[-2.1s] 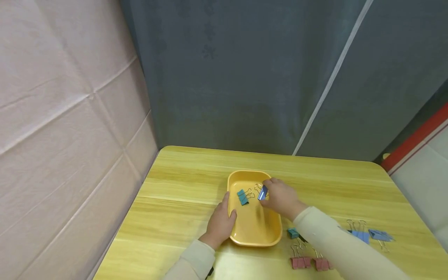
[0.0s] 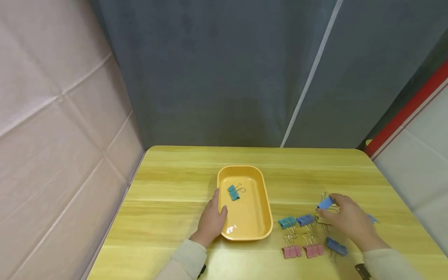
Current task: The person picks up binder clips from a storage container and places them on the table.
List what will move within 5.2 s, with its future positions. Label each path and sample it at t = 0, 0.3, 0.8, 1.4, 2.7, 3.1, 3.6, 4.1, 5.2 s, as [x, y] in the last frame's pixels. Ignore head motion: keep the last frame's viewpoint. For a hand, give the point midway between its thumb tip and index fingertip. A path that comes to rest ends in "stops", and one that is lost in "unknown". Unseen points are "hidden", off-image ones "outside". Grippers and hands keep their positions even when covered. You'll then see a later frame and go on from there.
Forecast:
blue binder clip: [326, 204] [341, 210] [351, 220] [352, 230] [358, 240] [353, 235] [352, 237] [354, 240] [360, 242]
right hand: [326, 205] [341, 211] [351, 220] [353, 229] [357, 240] [354, 236] [355, 241] [358, 245] [357, 235]

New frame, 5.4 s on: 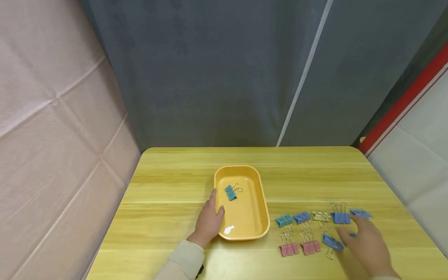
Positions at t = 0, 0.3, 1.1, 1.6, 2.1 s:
right hand: [346, 225] [329, 214] [274, 191] [253, 191] unknown

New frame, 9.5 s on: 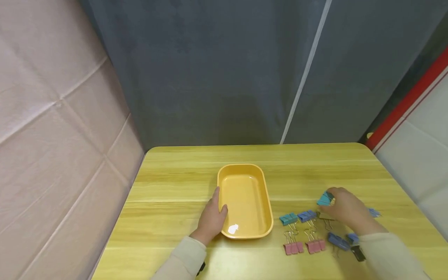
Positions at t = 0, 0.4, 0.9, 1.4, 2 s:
teal binder clip: [325, 199] [337, 205] [349, 211] [359, 215] hidden
right hand: [325, 201] [337, 206] [351, 212] [360, 218] unknown

